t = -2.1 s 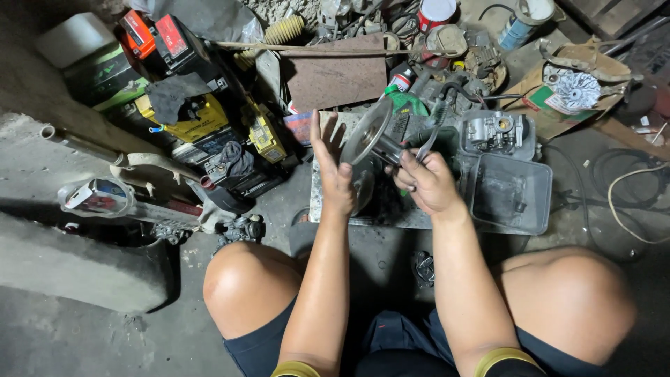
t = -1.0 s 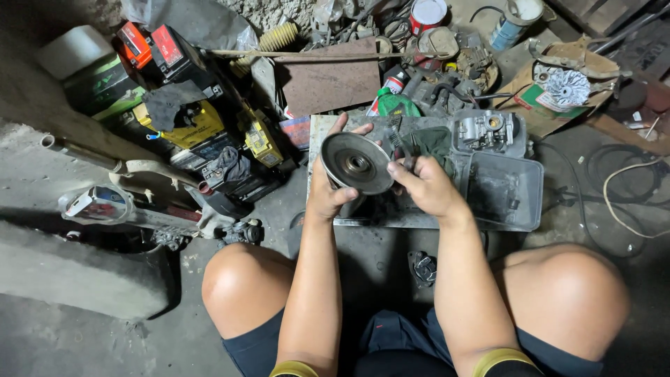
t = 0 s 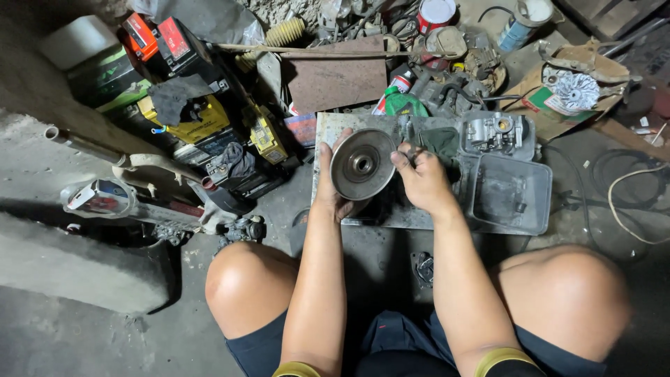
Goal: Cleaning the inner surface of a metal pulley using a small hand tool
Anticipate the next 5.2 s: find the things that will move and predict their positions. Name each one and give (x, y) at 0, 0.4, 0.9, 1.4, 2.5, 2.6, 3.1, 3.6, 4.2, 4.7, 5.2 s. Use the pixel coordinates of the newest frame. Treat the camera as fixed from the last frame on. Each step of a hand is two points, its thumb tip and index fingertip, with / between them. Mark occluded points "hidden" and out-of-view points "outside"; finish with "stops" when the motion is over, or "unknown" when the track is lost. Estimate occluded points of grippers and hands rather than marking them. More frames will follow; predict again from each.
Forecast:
round metal pulley with shaft: (362, 164) (365, 166) (323, 147) (329, 149) (338, 150) (346, 150) (347, 145) (336, 145) stops
small green-handled brush: (408, 147) (411, 146) (390, 157) (384, 170) (377, 145) (379, 141) (390, 139) (381, 150) (371, 171) (370, 175) (375, 169)
left hand: (320, 143)/(346, 131) (328, 139)/(371, 153) (275, 145)/(325, 130) (282, 150)/(327, 134) (296, 148)/(332, 134) (302, 148)/(338, 134) (302, 146)/(332, 130) (294, 145)/(326, 125) (295, 151)/(328, 125) (293, 147)/(340, 126) (298, 154)/(337, 125)
right hand: (395, 154)/(396, 168) (397, 151)/(398, 158) (401, 162)/(404, 165) (387, 175)/(388, 160) (397, 153)/(393, 147) (397, 149)/(393, 143) (409, 144)/(406, 139) (400, 158)/(392, 152) (396, 173)/(385, 172) (395, 179)/(385, 185) (397, 173)/(389, 177)

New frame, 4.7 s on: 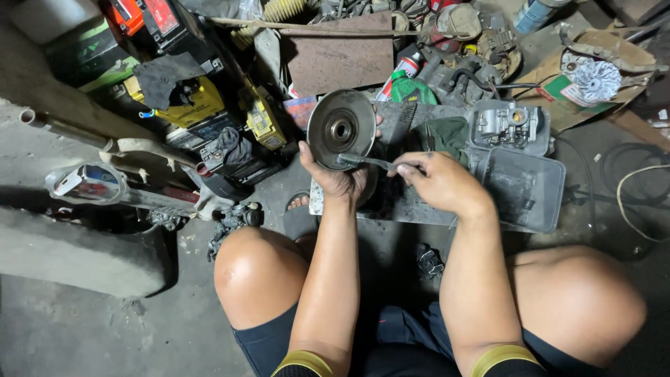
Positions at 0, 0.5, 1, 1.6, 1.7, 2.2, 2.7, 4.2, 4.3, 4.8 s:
round metal pulley with shaft: (341, 130) (342, 128) (354, 134) (352, 133) (359, 137) (360, 135) (366, 140) stops
small green-handled brush: (379, 163) (384, 157) (389, 164) (381, 170) (376, 167) (383, 157) (400, 137) (407, 131) (407, 128) (401, 131)
left hand: (297, 133)/(348, 110) (302, 140)/(345, 109) (312, 137)/(348, 115) (311, 135)/(346, 114) (311, 134)/(347, 114) (318, 135)/(356, 116) (324, 137)/(357, 124) (322, 130)/(365, 119) (319, 126)/(365, 117) (323, 135)/(359, 118)
right hand: (405, 169)/(394, 175) (408, 162)/(399, 166) (412, 169)/(407, 167) (398, 170)/(393, 171) (394, 167)/(390, 170) (401, 157)/(401, 158) (404, 144)/(423, 146) (411, 136)/(432, 143) (414, 137)/(434, 142) (403, 137)/(426, 141)

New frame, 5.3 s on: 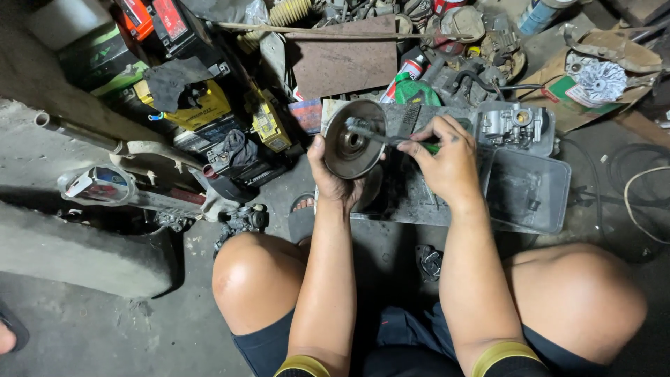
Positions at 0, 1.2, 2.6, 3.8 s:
round metal pulley with shaft: (354, 139) (344, 141) (337, 140) (350, 142)
small green-handled brush: (388, 139) (400, 150) (374, 169) (367, 162)
left hand: (316, 138)/(342, 118) (307, 143)/(323, 114) (301, 156)/(306, 114) (304, 148)/(318, 117)
right hand: (397, 143)/(419, 141) (409, 155)/(427, 151) (385, 175)/(394, 170) (376, 166)/(391, 163)

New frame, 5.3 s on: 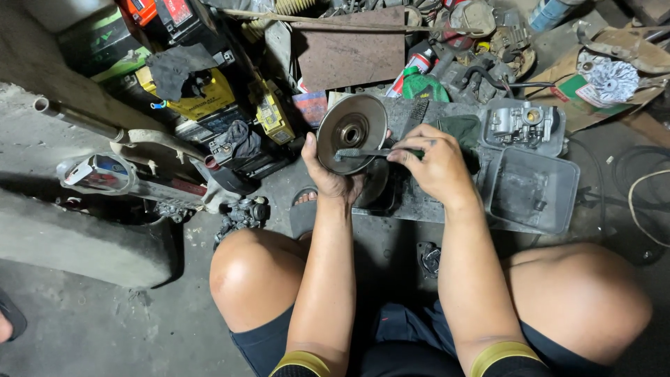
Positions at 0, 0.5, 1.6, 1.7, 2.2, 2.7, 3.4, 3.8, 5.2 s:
small green-handled brush: (378, 153) (376, 159) (391, 161) (386, 163) (404, 156) (395, 158) (388, 166) (384, 169) (401, 140)
left hand: (304, 135)/(339, 111) (303, 133)/(340, 110) (317, 136)/(319, 107) (321, 137)/(318, 109) (346, 147)/(327, 111) (322, 140)/(316, 111) (311, 145)/(320, 109) (300, 140)/(324, 111) (307, 140)/(328, 110)
right hand: (389, 157)/(391, 151) (390, 161)/(392, 155) (406, 163)/(406, 163) (399, 164)/(398, 168) (415, 160)/(416, 158) (403, 163)/(405, 160) (396, 173)/(395, 174) (394, 173)/(396, 168) (406, 147)/(410, 143)

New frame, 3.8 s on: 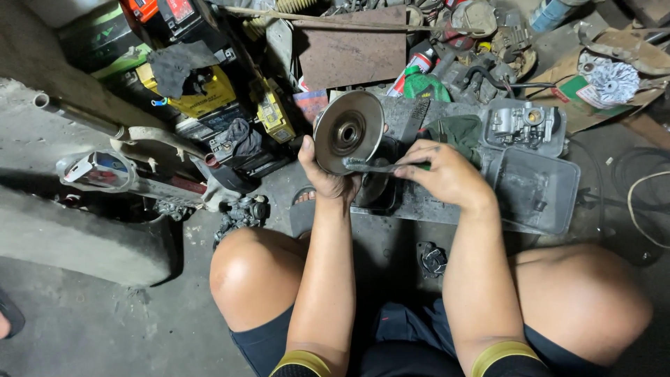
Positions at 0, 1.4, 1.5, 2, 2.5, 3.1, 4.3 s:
small green-handled brush: (385, 169) (402, 140) (398, 150) (395, 157) (379, 172) (404, 157) (385, 160)
left hand: (302, 139)/(326, 110) (308, 139)/(329, 109) (308, 143)/(327, 105) (310, 142)/(326, 104) (316, 144)/(339, 109) (330, 146)/(331, 108) (313, 141)/(328, 106)
right hand: (395, 173)/(397, 168) (408, 147)/(412, 142) (404, 157)/(406, 152) (399, 162)/(403, 157) (391, 176)/(390, 173) (417, 165)/(418, 164) (397, 166)/(396, 167)

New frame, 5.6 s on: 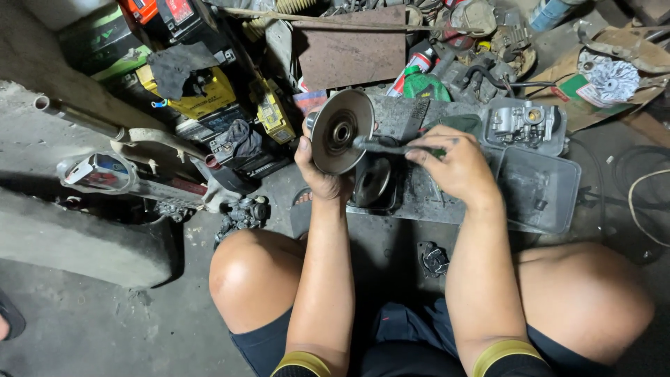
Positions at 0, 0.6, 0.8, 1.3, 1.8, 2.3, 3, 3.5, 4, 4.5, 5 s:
round metal pulley with shaft: (341, 132) (345, 137) (348, 137) (355, 139) (357, 137) (346, 134) (339, 133) (354, 134) (349, 134) (344, 131) (340, 128)
small green-handled brush: (398, 150) (395, 155) (382, 169) (377, 166) (377, 167) (373, 160) (366, 170) (402, 165) (394, 171) (389, 165) (404, 153)
left hand: (301, 140)/(313, 110) (304, 152)/(319, 109) (305, 147)/(328, 103) (311, 141)/(330, 103) (314, 143)/(339, 104) (301, 143)/(322, 117) (294, 141)/(317, 111) (334, 150)/(323, 107) (313, 147)/(318, 108) (305, 145)/(313, 106) (309, 143)/(310, 109)
right hand: (407, 156)/(409, 149) (401, 157)/(405, 154) (392, 173)/(394, 169) (389, 169)/(385, 167) (389, 172)/(386, 171) (386, 164)/(389, 158) (380, 177)/(378, 183) (404, 169)/(405, 167) (404, 177)/(405, 176) (401, 173)/(400, 176) (412, 158)/(409, 153)

